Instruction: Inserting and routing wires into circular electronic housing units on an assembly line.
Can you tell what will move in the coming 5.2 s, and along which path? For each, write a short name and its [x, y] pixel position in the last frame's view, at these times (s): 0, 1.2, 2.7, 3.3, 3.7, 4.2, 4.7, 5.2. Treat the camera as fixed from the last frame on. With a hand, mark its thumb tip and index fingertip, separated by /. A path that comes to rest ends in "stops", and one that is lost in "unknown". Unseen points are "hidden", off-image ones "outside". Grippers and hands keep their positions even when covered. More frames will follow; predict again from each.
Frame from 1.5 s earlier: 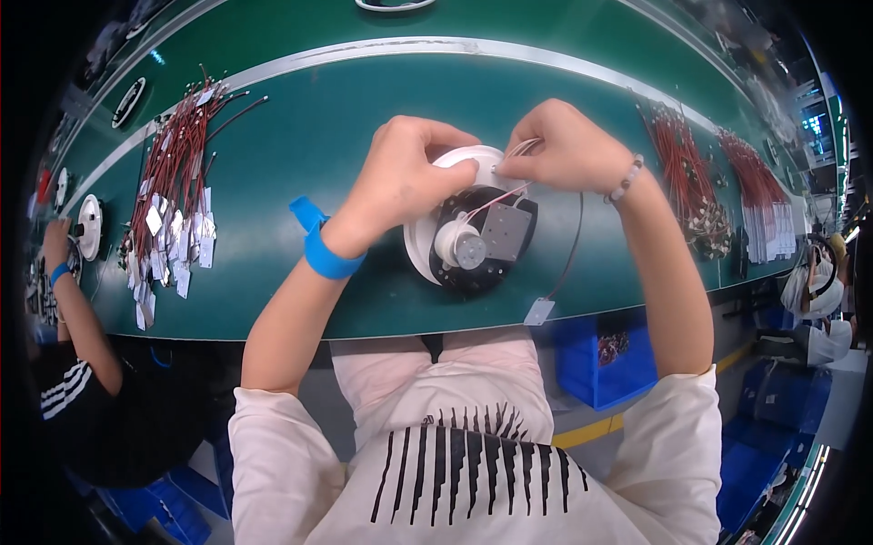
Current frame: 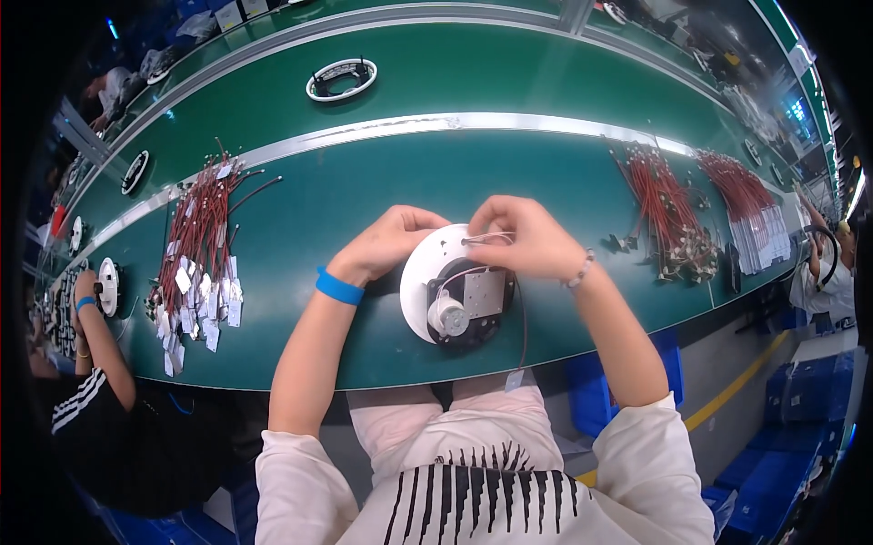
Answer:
round white housing with black motor assembly: [457, 286] [448, 253] [445, 274] [453, 262] [474, 258] [479, 260] stops
red wire with white tag: [524, 320] [385, 209] [456, 251] [463, 228] [490, 212] stops
red wire with small circuit board: hidden hidden hidden hidden hidden [669, 214] [576, 245] [488, 234]
left hand: [450, 235]/[458, 237] [355, 169]/[346, 208] [416, 230]/[407, 250] [400, 219]/[374, 236] [425, 240]/[411, 255] [428, 241]/[419, 255] [433, 243]/[440, 227] [425, 213]/[435, 216]
right hand: [478, 258]/[482, 232] [477, 217]/[469, 225] [447, 220]/[448, 227] [475, 202]/[474, 212] [631, 219]/[647, 221] [684, 210]/[689, 221] [622, 263]/[618, 259] [561, 250]/[558, 246]

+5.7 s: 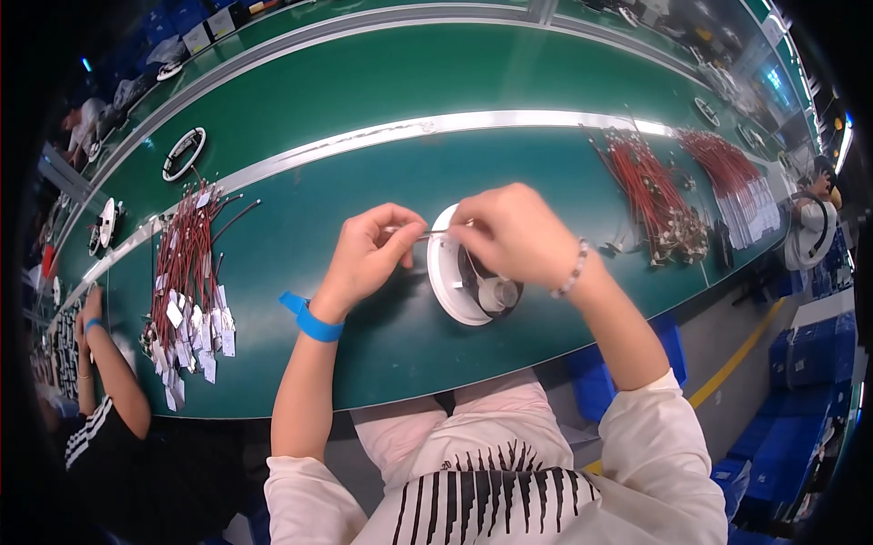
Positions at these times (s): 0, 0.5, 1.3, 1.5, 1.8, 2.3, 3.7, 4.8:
round white housing with black motor assembly: [473, 266] [478, 262] [478, 268] [478, 268] [475, 269] [462, 283] [458, 275] [450, 317]
red wire with white tag: [477, 216] [479, 218] hidden hidden hidden hidden [465, 230] [426, 282]
red wire with small circuit board: [436, 233] [462, 225] [459, 225] [457, 225] [471, 225] hidden [352, 241] [362, 344]
left hand: [418, 228]/[423, 232] [428, 247]/[433, 236] [437, 250]/[440, 240] [437, 252]/[439, 242] [440, 248]/[445, 238] [440, 240]/[452, 228] [292, 241]/[289, 235] [422, 260]/[431, 256]
right hand: [464, 229]/[469, 228] [519, 209]/[521, 204] [479, 220]/[481, 219] [474, 222]/[478, 222] [481, 230]/[489, 223] [461, 230]/[462, 227] [501, 233]/[487, 226] [448, 235]/[443, 230]

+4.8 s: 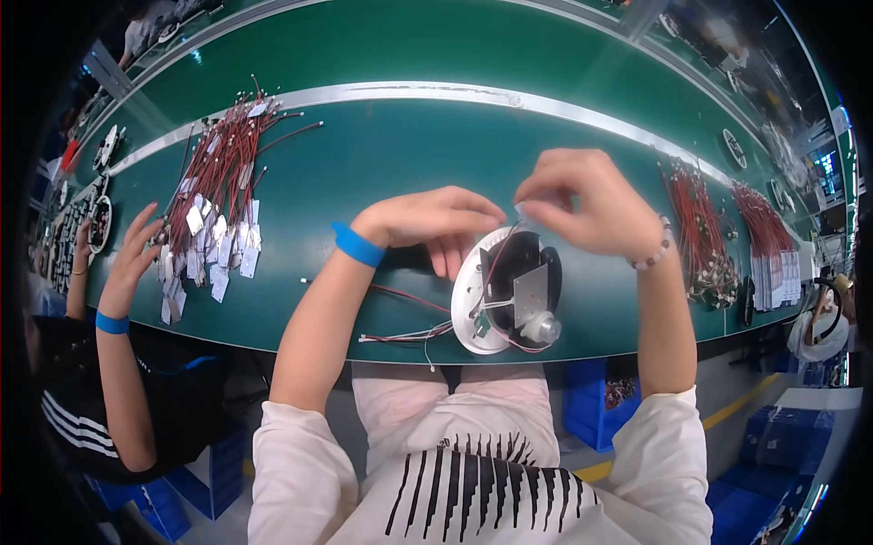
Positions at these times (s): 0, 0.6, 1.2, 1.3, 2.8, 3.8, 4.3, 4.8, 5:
round white housing with black motor assembly: [505, 290] [515, 276] [511, 252] [513, 231] [146, 163] [135, 209] stops
red wire with white tag: [499, 248] [510, 287] hidden hidden hidden hidden hidden hidden hidden
red wire with small circuit board: [402, 296] [421, 292] [409, 310] [404, 301] hidden hidden hidden hidden hidden
left hand: [495, 226]/[494, 226] [506, 234]/[510, 236] [493, 200]/[501, 213] [490, 182]/[497, 196] [145, 173]/[140, 183] [115, 158]/[118, 129] [262, 195]/[268, 141] [375, 289]/[393, 253] [426, 319]/[451, 294]
right hand: [536, 208]/[531, 201] [541, 259]/[533, 251] [515, 274]/[504, 223] [534, 276]/[552, 166] outside unknown

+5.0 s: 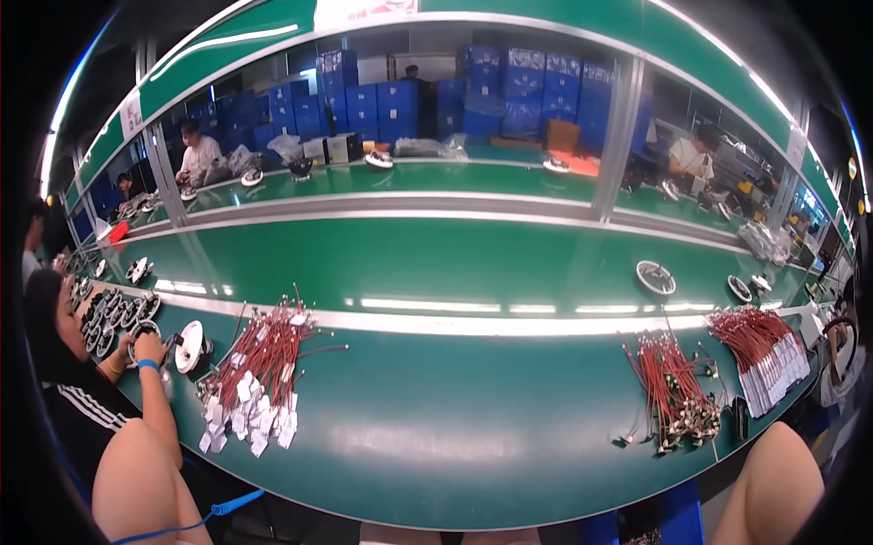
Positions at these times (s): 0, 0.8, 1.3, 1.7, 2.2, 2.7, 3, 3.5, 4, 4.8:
left hand: [400, 483]/[412, 469] [437, 521]/[456, 516] [531, 496]/[543, 488] [532, 495]/[539, 489] [527, 502]/[522, 497] [540, 504]/[530, 500] [534, 507]/[524, 501] [532, 506]/[520, 500] [527, 508]/[516, 503] outside

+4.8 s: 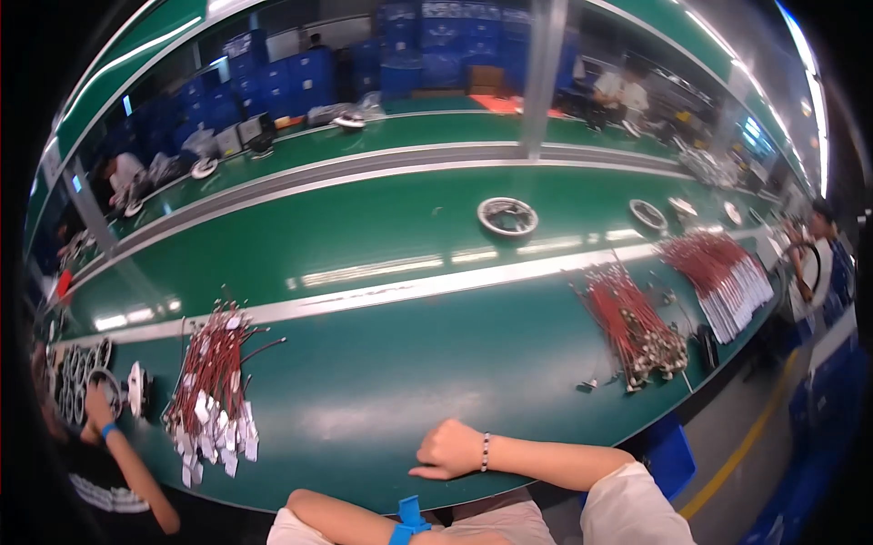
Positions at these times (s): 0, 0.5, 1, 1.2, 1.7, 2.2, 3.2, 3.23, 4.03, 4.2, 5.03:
left hand: outside outside outside outside [481, 465]/[489, 440] [447, 453]/[447, 417] [449, 445]/[449, 413] [448, 444]/[448, 411] [438, 434]/[443, 406] [438, 436]/[443, 407] [420, 392]/[429, 385]
right hand: [420, 462]/[446, 452] [412, 465]/[434, 458] [415, 463]/[434, 457] [412, 461]/[431, 456] [408, 455]/[416, 449] [402, 458]/[404, 452] [404, 453]/[409, 448] [403, 451]/[408, 447] [394, 456]/[415, 447] [391, 456]/[411, 444] [390, 436]/[406, 422]

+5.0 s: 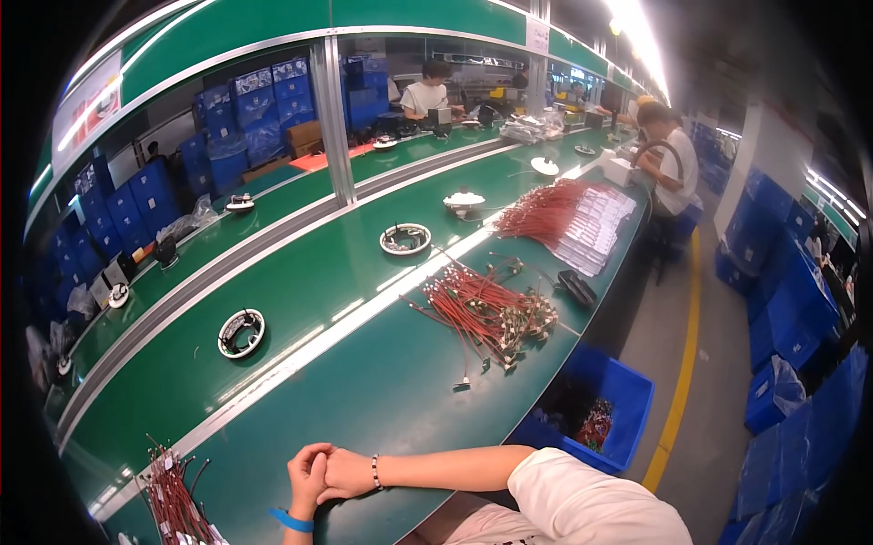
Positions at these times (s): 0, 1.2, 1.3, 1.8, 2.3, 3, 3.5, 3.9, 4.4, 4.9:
round white housing with black motor assembly: [464, 203] [464, 203] [464, 203] [464, 203] [464, 203] [435, 218] [403, 211] [375, 283] [255, 442] [313, 460]
left hand: [326, 456]/[331, 448] [322, 455]/[330, 450] [321, 456]/[329, 451] [326, 454]/[333, 449] [325, 465]/[333, 462] outside/[351, 533] [370, 541]/[360, 525] [342, 453]/[335, 427] [275, 443]/[274, 422] [319, 440]/[320, 419]
right hand: [326, 503]/[333, 486] [324, 502]/[339, 485] [324, 504]/[339, 487] [329, 500]/[342, 484] [330, 373]/[340, 372] [439, 248]/[437, 226] [415, 227]/[418, 221] [324, 353]/[330, 353] [338, 466]/[332, 454] [333, 399]/[326, 403]

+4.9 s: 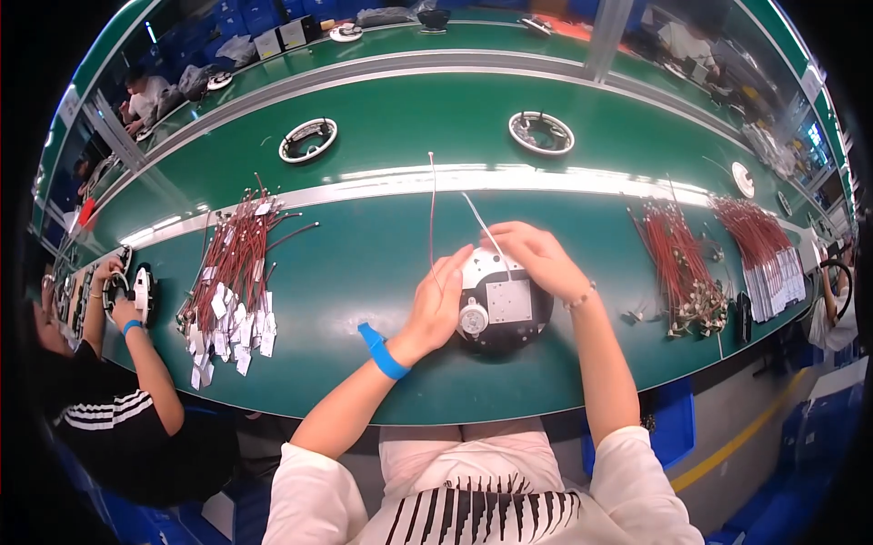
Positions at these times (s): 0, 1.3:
round white housing with black motor assembly: [499, 302] [482, 327]
left hand: [455, 268]/[469, 247] [473, 301]/[472, 300]
right hand: [508, 237]/[491, 236] [541, 279]/[538, 271]

